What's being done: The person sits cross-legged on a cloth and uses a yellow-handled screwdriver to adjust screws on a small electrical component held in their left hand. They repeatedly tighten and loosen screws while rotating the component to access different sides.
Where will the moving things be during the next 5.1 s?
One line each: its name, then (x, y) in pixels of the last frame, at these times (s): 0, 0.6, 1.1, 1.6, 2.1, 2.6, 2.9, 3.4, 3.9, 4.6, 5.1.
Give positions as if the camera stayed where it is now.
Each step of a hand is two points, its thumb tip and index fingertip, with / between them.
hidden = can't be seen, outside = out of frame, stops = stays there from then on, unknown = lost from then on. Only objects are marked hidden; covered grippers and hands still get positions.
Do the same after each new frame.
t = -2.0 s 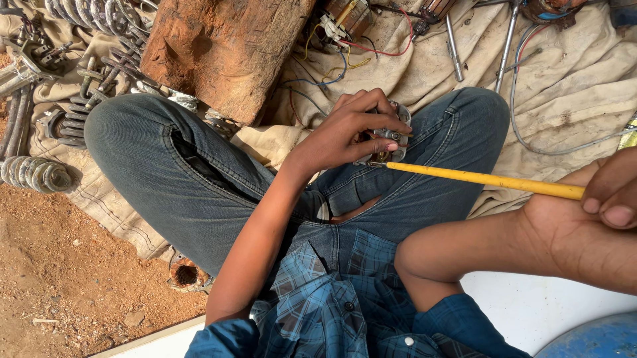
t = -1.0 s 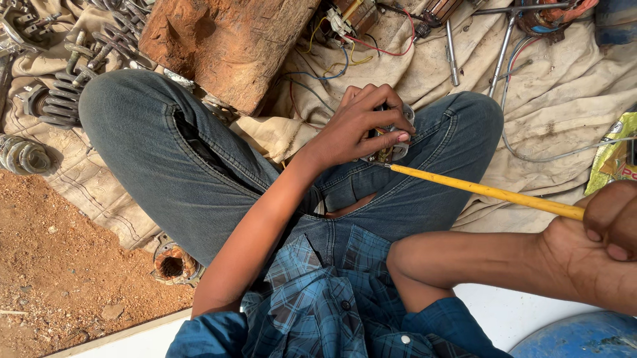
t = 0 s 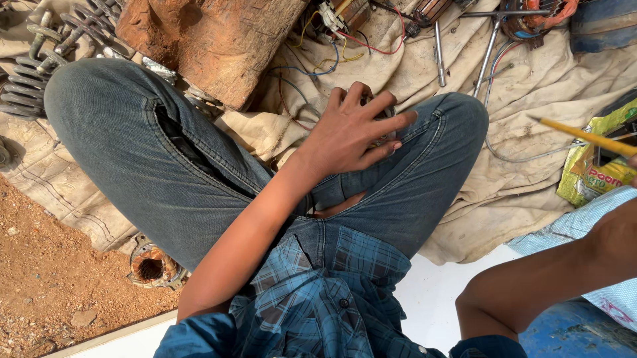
yellow screwdriver with green handle: hidden (405, 191) (410, 193) (411, 199) (414, 202) (468, 188) (512, 176) (503, 161) (505, 157) (507, 154) (541, 168)
small electric motor with wires: (372, 121) (334, 112) (343, 114) (344, 116) (341, 116) (364, 124) stops
left hand: (396, 145)/(403, 121) (347, 99)/(343, 74) (357, 111)/(352, 86) (356, 113)/(353, 88) (356, 110)/(353, 85) (370, 142)/(384, 140) (369, 143)/(380, 149) (371, 141)/(379, 148) (372, 142)/(378, 147) (373, 141)/(378, 146) (379, 122)/(393, 94)

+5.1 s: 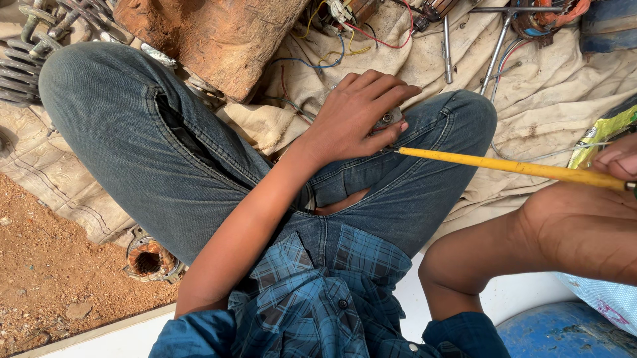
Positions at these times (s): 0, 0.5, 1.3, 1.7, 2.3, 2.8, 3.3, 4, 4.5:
yellow screwdriver with green handle: (562, 174) (519, 203) outside outside hidden outside outside outside outside
small electric motor with wires: (383, 122) (365, 125) (428, 131) (516, 92) outside outside outside outside outside
left hand: (400, 124)/(414, 96) (381, 119)/(382, 96) (439, 126)/(444, 105) (525, 70)/(540, 34) outside outside outside (615, 172)/outside (613, 170)/outside
right hand: outside/(622, 197) outside outside outside unknown

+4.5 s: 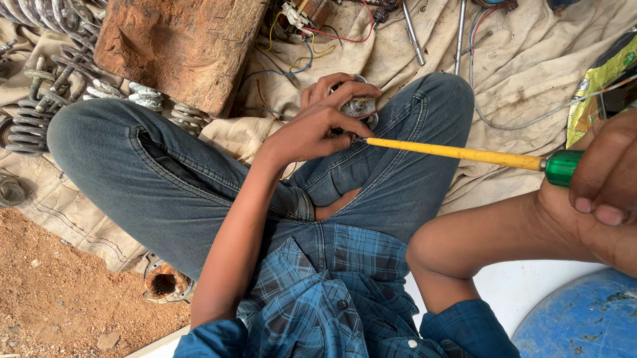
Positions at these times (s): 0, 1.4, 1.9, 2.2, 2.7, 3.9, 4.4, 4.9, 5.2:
yellow screwdriver with green handle: (503, 159) (468, 169) (452, 173) (436, 180) (433, 191) (451, 159) (450, 147) stops
left hand: (344, 150)/(368, 143) (346, 155)/(363, 147) (355, 161)/(357, 148) (349, 160)/(355, 147) (346, 162)/(347, 147) (357, 160)/(355, 144) (358, 157)/(351, 141) (359, 156)/(352, 143) (349, 158)/(360, 140)
right hand: (621, 183)/(607, 204) outside/(572, 191) (610, 257)/(545, 206) (565, 250)/(524, 209) (559, 265)/(534, 228) (607, 242)/(544, 197) (596, 228)/(550, 157) (614, 203)/(554, 137) (603, 193)/(530, 143)

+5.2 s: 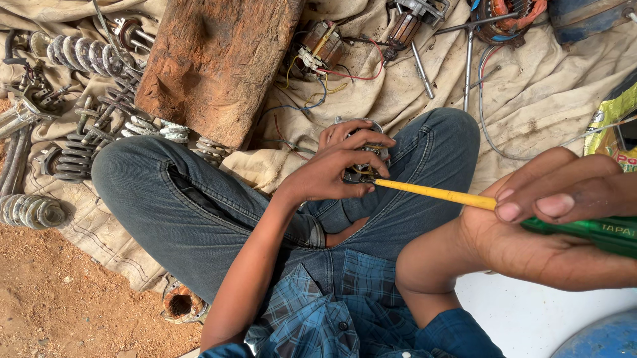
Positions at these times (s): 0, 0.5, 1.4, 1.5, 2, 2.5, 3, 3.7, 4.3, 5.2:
yellow screwdriver with green handle: (472, 200) (502, 201) (509, 190) (517, 189) (514, 193) (515, 192) (516, 189) (521, 197) (533, 198) (484, 273)
left hand: (368, 199)/(379, 181) (373, 157)/(380, 146) (375, 155)/(380, 145) (375, 153)/(380, 145) (360, 152)/(379, 147) (350, 176)/(379, 147) (341, 188)/(382, 150) (361, 199)/(376, 174) (365, 196)/(379, 169) (358, 198)/(385, 165)
right hand: outside/(563, 204) outside/(583, 199) outside/(605, 206) outside/(604, 208) outside/(597, 209) outside/(605, 200) outside/(606, 197) outside/(609, 226) outside/(616, 249) outside/(572, 354)

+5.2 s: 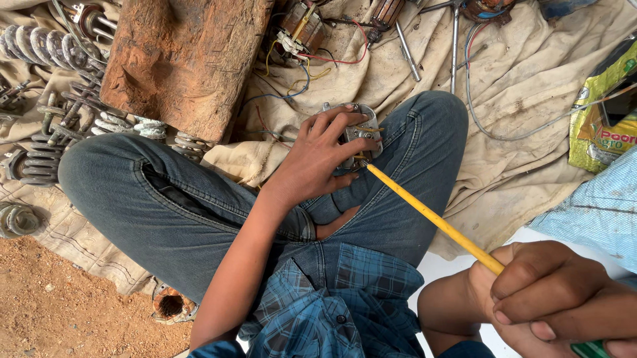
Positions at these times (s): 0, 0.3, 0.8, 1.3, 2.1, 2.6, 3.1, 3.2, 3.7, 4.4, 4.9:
yellow screwdriver with green handle: (476, 251) (466, 244) (475, 258) (468, 240) (481, 237) (547, 240) (436, 87) stops
small electric motor with wires: (356, 136) (355, 136) (354, 137) (353, 138) (352, 138) (352, 138) (349, 134) (344, 136) (345, 136) (341, 137) (335, 137)
left hand: (348, 183)/(373, 148) (345, 183)/(374, 144) (344, 187)/(372, 144) (344, 187)/(370, 144) (344, 186)/(370, 144) (346, 185)/(371, 133) (346, 171)/(350, 117) (344, 172)/(345, 113) (340, 158)/(331, 121) (334, 155)/(321, 124) (319, 169)/(315, 146)
right hand: (579, 348)/(561, 323) outside/(580, 312) outside/(558, 319) outside/(545, 300) outside/(559, 295) outside/(596, 289) (389, 109)/(388, 95) (364, 117)/(359, 107) (372, 127)/(373, 124) (381, 110)/(386, 106) (360, 142)/(357, 131)

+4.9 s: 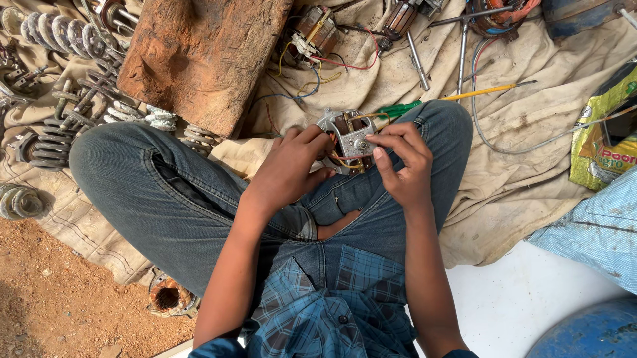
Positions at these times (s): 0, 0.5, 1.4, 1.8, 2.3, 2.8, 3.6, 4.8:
small electric motor with wires: (348, 141) (328, 143) (293, 179) (307, 158) (322, 138) (329, 128) (351, 121) (351, 116)
left hand: (330, 172)/(328, 148) (357, 183)/(350, 171) (323, 151)/(305, 124) (310, 196)/(278, 151) (335, 156)/(303, 110) (332, 132)/(313, 92) (322, 140)/(315, 125) (347, 148)/(346, 137)
right hand: (373, 147)/(371, 136) (360, 171)/(354, 149) (356, 138)/(338, 147) (396, 116)/(378, 122) (423, 108)/(418, 99) (337, 129)/(334, 106) (364, 118)/(367, 95) (349, 125)/(360, 92)

